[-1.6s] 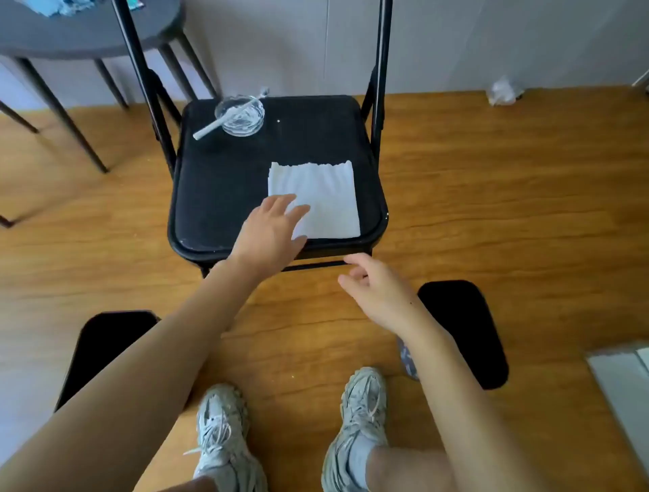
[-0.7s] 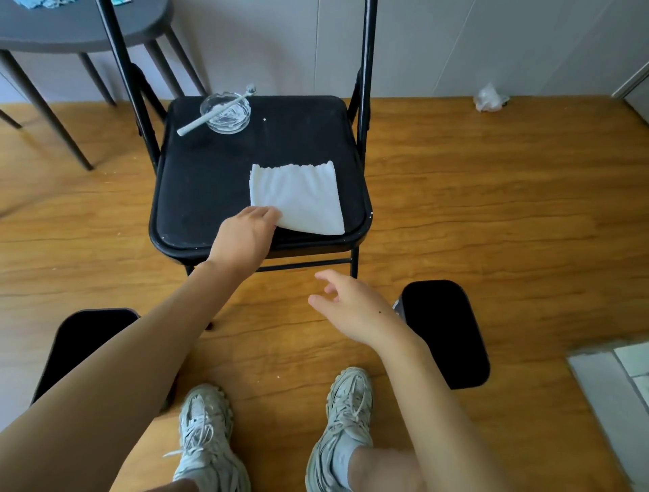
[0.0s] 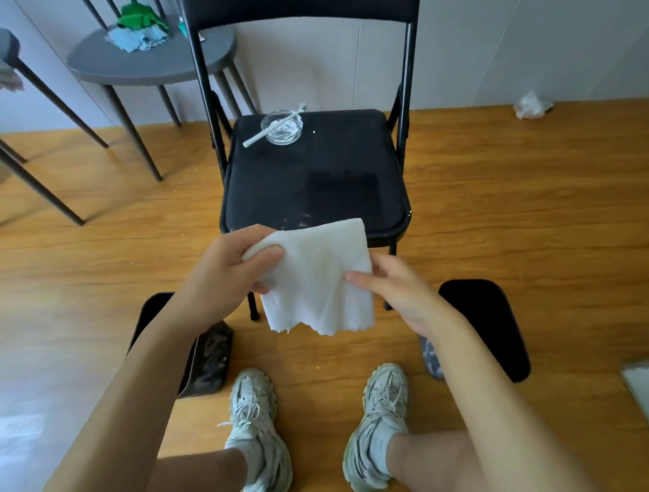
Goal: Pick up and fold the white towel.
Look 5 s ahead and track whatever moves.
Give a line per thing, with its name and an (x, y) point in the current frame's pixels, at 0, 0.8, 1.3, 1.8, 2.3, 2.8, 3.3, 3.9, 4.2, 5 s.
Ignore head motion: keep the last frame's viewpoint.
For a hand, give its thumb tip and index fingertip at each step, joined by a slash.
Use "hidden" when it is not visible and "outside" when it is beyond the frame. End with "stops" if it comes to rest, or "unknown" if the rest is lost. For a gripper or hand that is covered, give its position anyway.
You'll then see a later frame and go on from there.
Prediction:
white towel: (315, 277) (321, 268) (311, 274) (313, 254) (318, 276) (315, 318) (322, 283) (328, 303) (341, 325) (532, 312)
left hand: (280, 244)/(296, 247) (289, 260)/(297, 251) (271, 250)/(286, 245) (274, 261)/(284, 240) (257, 276)/(263, 279) (321, 311)/(328, 324) (327, 284)/(339, 276) (336, 311)/(342, 307) (348, 324)/(354, 317) unknown
right hand: (344, 273)/(340, 259) (351, 253)/(343, 245) (341, 257)/(337, 238) (357, 254)/(350, 227) (371, 267)/(379, 269) (361, 273)/(362, 281) (360, 230)/(338, 259) (335, 285)/(326, 289) (349, 295)/(328, 304) (552, 276)/(550, 272)

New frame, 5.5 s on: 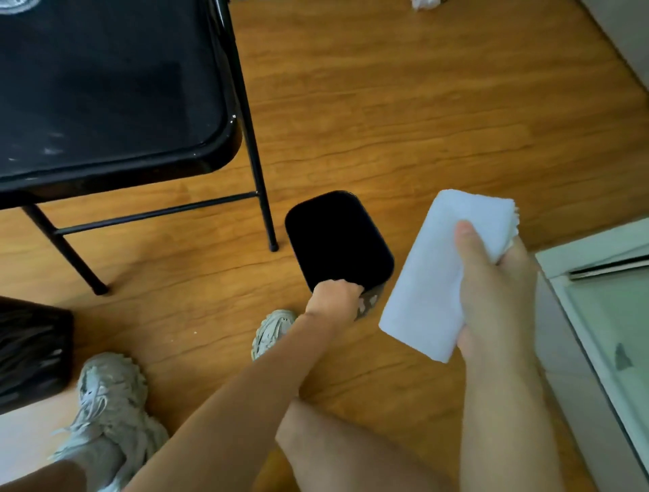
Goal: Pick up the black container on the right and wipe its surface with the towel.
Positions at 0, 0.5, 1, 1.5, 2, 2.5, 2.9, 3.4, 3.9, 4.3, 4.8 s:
white towel: (444, 272) (384, 252) (119, 226) (159, 202) (80, 183) (80, 188) (41, 204) (22, 197) outside outside outside
small black bin with white smears: (340, 251) (8, 287) outside outside outside outside outside outside outside outside outside
left hand: (351, 295)/(352, 299) (32, 231)/(59, 254) outside outside outside outside outside outside outside outside outside
right hand: (465, 219)/(467, 216) (413, 170)/(420, 163) (75, 133)/(121, 105) (134, 132)/(172, 81) (44, 98)/(92, 155) (108, 168)/(88, 178) (75, 183)/(56, 199) (63, 168)/(22, 179) outside outside outside

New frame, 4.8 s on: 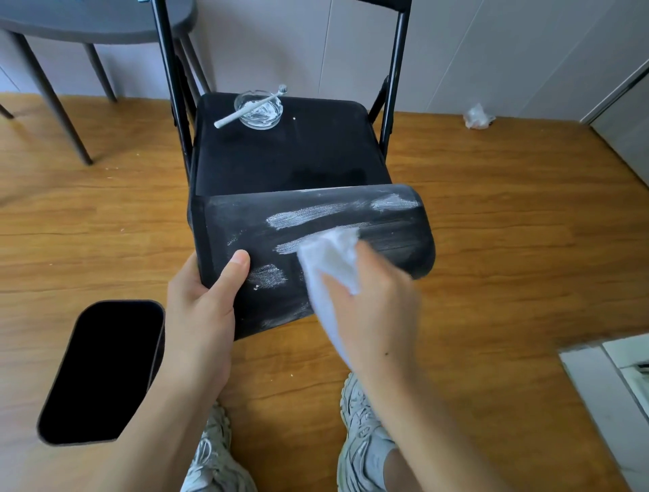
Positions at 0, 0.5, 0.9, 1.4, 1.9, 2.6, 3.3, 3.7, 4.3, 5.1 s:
white towel: (327, 273) (334, 270) (320, 269) (363, 269) (370, 263) (261, 308) (380, 268) (412, 254) (328, 249) (351, 243)
small black bin with white smears: (304, 252) (304, 250) (302, 245) (316, 246) (320, 250) (321, 237) (320, 247) (322, 249) (322, 248) (317, 250)
left hand: (242, 248)/(252, 236) (219, 234)/(256, 232) (221, 232)/(256, 232) (226, 231)/(263, 250) (233, 235)/(272, 257) (227, 232)/(267, 239) (237, 208)/(272, 217) (230, 215)/(267, 250) (229, 217)/(271, 255) (229, 219)/(267, 260)
right hand: (340, 262)/(341, 278) (342, 258)/(346, 274) (332, 251)/(347, 277) (371, 262)/(385, 281) (382, 248)/(391, 271) (266, 303)/(276, 323) (379, 247)/(400, 269) (425, 207)/(431, 176) (303, 234)/(332, 228) (326, 216)/(348, 211)

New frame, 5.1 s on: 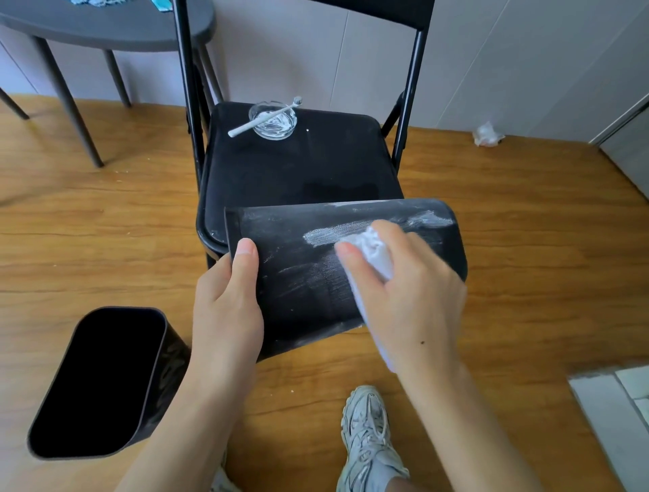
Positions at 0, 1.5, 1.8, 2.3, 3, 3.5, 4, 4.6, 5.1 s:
white towel: (369, 264) (306, 272) (400, 254) (388, 250) (288, 302) (276, 294) (410, 232) (270, 224) (449, 229)
small black bin with white smears: (335, 270) (339, 263) (339, 271) (337, 272) (342, 260) (344, 256) (334, 269) (374, 254) (345, 269)
left hand: (244, 233)/(282, 279) (241, 240)/(258, 292) (246, 240)/(251, 295) (241, 240)/(274, 293) (229, 235)/(239, 294) (228, 238)/(250, 295) (231, 235)/(235, 290) (238, 244)/(243, 300) (237, 235)/(240, 288)
right hand: (345, 235)/(366, 230) (291, 241)/(313, 256) (398, 194)/(414, 213) (391, 196)/(409, 220) (262, 279)/(294, 290) (245, 276)/(276, 284) (406, 168)/(419, 184) (258, 203)/(289, 214) (456, 166)/(464, 185)

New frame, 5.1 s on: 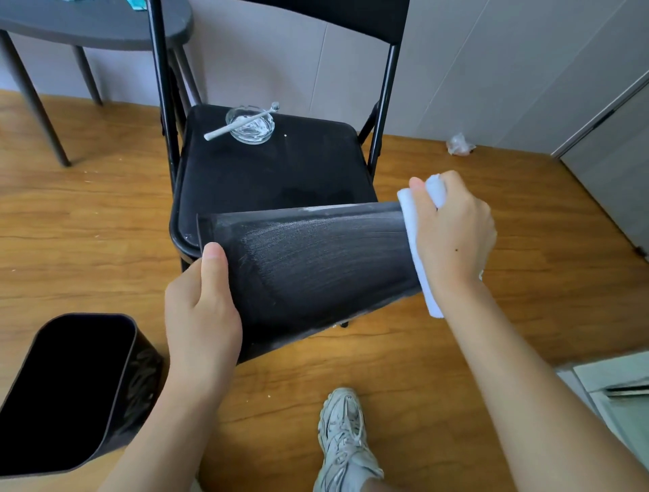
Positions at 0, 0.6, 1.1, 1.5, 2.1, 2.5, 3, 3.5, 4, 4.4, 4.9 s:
white towel: (416, 233) (257, 246) (421, 241) (277, 250) (334, 231) (443, 252) (427, 328) (441, 319) (434, 330) (423, 326) (439, 311)
small black bin with white smears: (314, 272) (343, 266) (312, 274) (317, 270) (305, 277) (313, 272) (316, 281) (335, 279) (324, 302) (313, 252) (311, 265)
left hand: (207, 238)/(209, 291) (209, 254)/(210, 310) (208, 244)/(209, 297) (207, 248)/(245, 276) (204, 243)/(237, 298) (204, 242)/(234, 304) (225, 236)/(227, 302) (243, 238)/(228, 318) (231, 240)/(262, 243) (236, 246)/(243, 224) (238, 265)/(258, 253)
right hand: (420, 174)/(429, 192) (244, 216)/(270, 230) (435, 182)/(443, 197) (270, 221)/(294, 233) (328, 201)/(349, 205) (459, 189)/(464, 202) (430, 249)/(421, 267) (454, 234)/(444, 259) (445, 250)/(431, 269) (438, 249)/(426, 267) (459, 239)/(454, 253)

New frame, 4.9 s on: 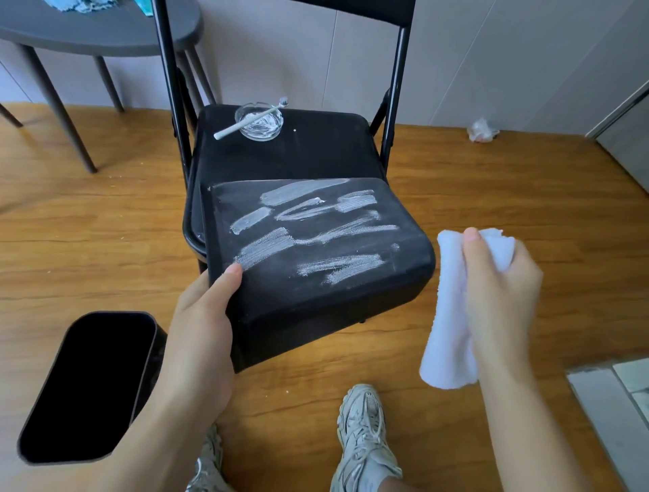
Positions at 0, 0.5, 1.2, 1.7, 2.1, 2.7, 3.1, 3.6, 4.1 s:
white towel: (453, 307) (321, 296) (337, 293) (311, 296) (301, 306) (286, 310) (408, 304) (350, 294) (305, 303)
left hand: (241, 263)/(260, 250) (237, 263)/(270, 260) (237, 269)/(271, 285) (232, 277)/(265, 290) (233, 280)/(260, 302) (228, 284)/(244, 327) (227, 278)/(257, 311) (228, 288)/(262, 315) (233, 281)/(253, 321)
right hand: (473, 229)/(469, 245) (320, 263)/(336, 289) (340, 258)/(356, 274) (315, 271)/(326, 283) (310, 278)/(318, 295) (287, 288)/(296, 295) (424, 252)/(427, 262) (352, 269)/(358, 272) (313, 282)/(328, 282)

